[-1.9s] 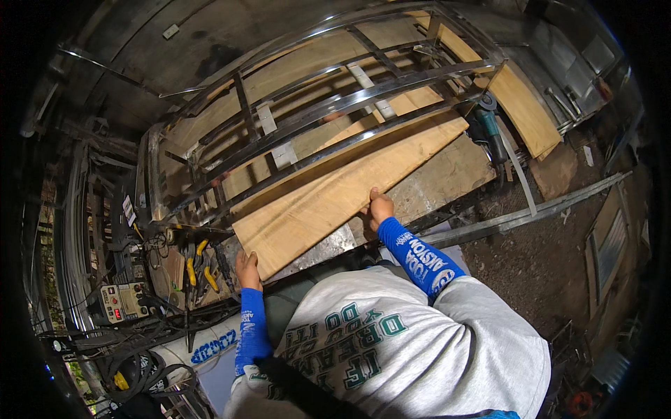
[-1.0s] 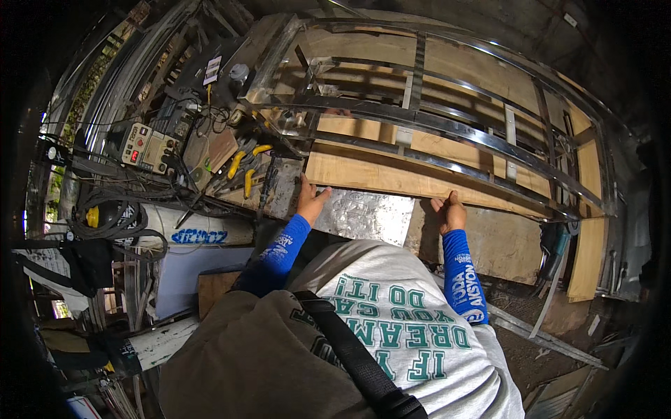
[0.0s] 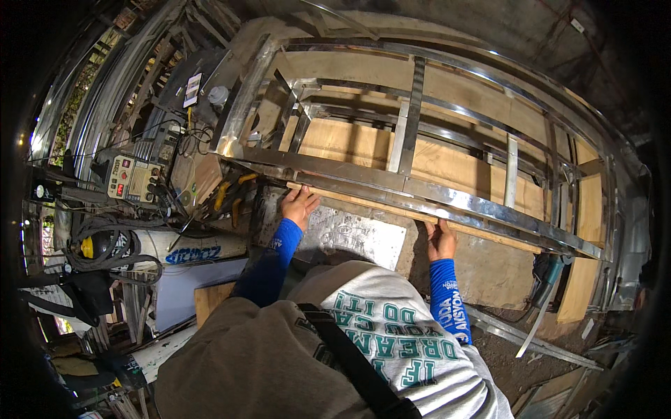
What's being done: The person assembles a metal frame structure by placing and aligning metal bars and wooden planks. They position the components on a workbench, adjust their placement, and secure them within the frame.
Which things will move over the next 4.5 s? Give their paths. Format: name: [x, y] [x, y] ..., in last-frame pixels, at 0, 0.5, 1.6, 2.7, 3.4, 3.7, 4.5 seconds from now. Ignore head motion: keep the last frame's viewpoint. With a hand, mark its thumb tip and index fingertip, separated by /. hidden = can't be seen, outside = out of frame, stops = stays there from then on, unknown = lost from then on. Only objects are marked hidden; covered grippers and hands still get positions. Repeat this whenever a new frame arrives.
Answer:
long plywood plank: [419, 173] [432, 173] [434, 169] [427, 170] [446, 161] stops
long plywood plank: [589, 215] [589, 215] [589, 215] [589, 215] [589, 215] [589, 215] [581, 236]
left hand: [305, 186]/[308, 186] [298, 188]/[304, 188] [320, 194]/[315, 203] [339, 257]/[336, 225] [277, 282]/[267, 257] [278, 273]/[268, 253] [344, 278]/[346, 258]
right hand: [442, 218]/[443, 211] [435, 219]/[437, 210] [453, 222]/[448, 230] [442, 213]/[455, 215] [403, 215]/[414, 201] [466, 276]/[474, 268] [562, 309]/[556, 303]

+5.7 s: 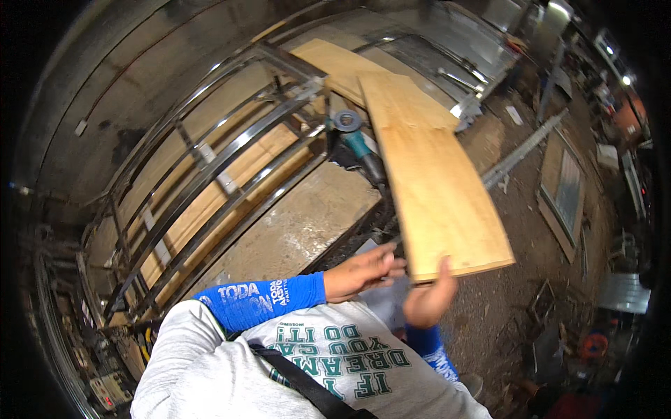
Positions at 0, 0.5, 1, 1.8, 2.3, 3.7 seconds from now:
long plywood plank: [430, 173] [383, 182] [362, 193] [249, 309] [197, 322] [185, 232]
left hand: [387, 257]/[398, 250] [322, 248]/[343, 238] [287, 267]/[313, 254] [206, 346]/[207, 338] [182, 365]/[180, 358] [174, 304]/[154, 291]
right hand: [446, 262]/[442, 249] [433, 220]/[409, 222] [416, 148]/[401, 150] [347, 289]/[344, 268] [269, 300]/[264, 284] [289, 186]/[286, 189]

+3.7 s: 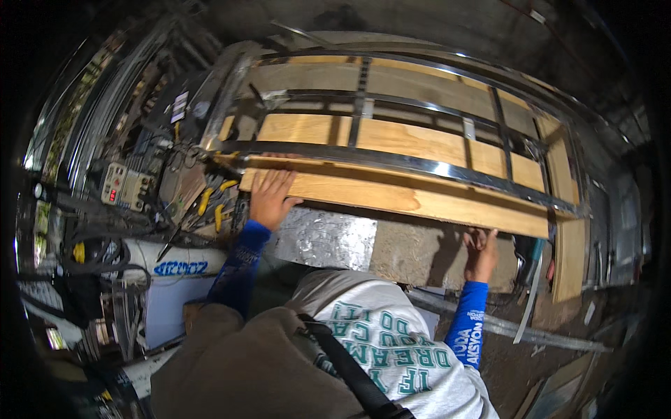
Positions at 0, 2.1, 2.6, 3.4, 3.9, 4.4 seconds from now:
long plywood plank: [407, 176] [406, 150] [418, 148] [417, 149] [408, 141] [402, 142]
left hand: [299, 201]/[291, 172] [307, 179]/[316, 175] [284, 174]/[291, 169] [287, 170]/[290, 171] [294, 169]/[296, 173] [307, 160]/[304, 170]
right hand: [493, 229]/[482, 223] [453, 199]/[445, 190] [442, 190]/[440, 186] [442, 184]/[438, 184] [446, 184]/[442, 183] [452, 183]/[442, 186]

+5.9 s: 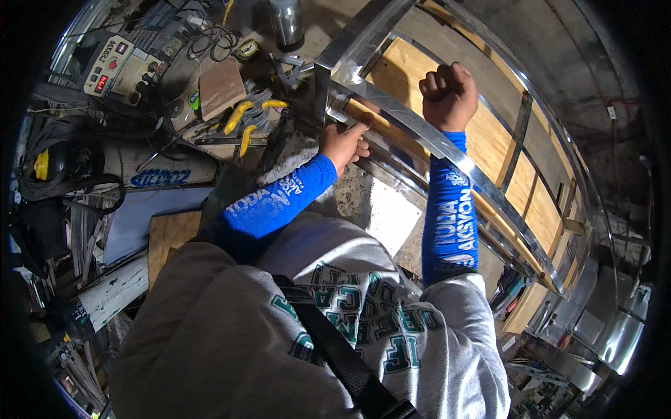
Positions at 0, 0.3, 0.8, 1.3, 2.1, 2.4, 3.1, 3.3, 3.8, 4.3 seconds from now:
long plywood plank: [491, 157] [485, 157] [476, 144] [481, 139] [478, 143] [494, 163] [488, 157] [491, 164] [496, 173] [499, 184]
left hand: [366, 124]/[362, 136] [367, 127]/[362, 139] [388, 146]/[386, 180] [360, 192]/[356, 203] [339, 203]/[340, 183] [412, 154]/[428, 121] [463, 147]/[471, 113] [468, 158]/[478, 127] [464, 155]/[471, 121] [461, 154]/[470, 121]
right hand: [447, 72]/[442, 84] [455, 73]/[447, 84] [419, 75]/[412, 84] [418, 64]/[411, 72] [397, 87]/[396, 86] [474, 147]/[500, 141] [503, 169]/[522, 169] [531, 187]/[549, 186] [524, 190]/[540, 193] unknown

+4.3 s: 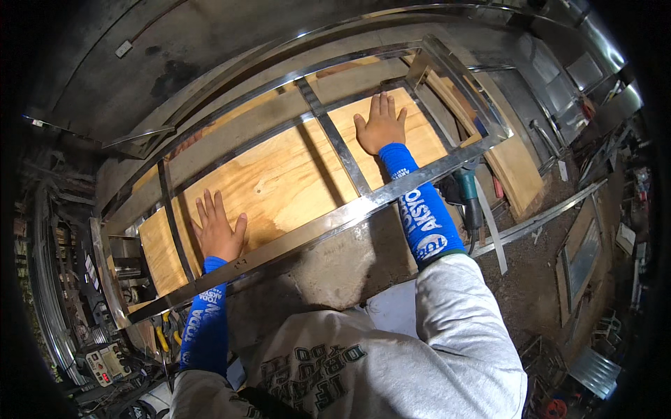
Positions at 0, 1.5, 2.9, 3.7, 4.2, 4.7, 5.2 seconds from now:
long plywood plank: [288, 183] [275, 160] stops
left hand: [242, 214]/[216, 191] [268, 341]/[263, 341] [153, 270]/[158, 272] [153, 275]/[160, 276] [163, 270]/[163, 268] [147, 278]/[153, 279] [146, 280]/[153, 283]

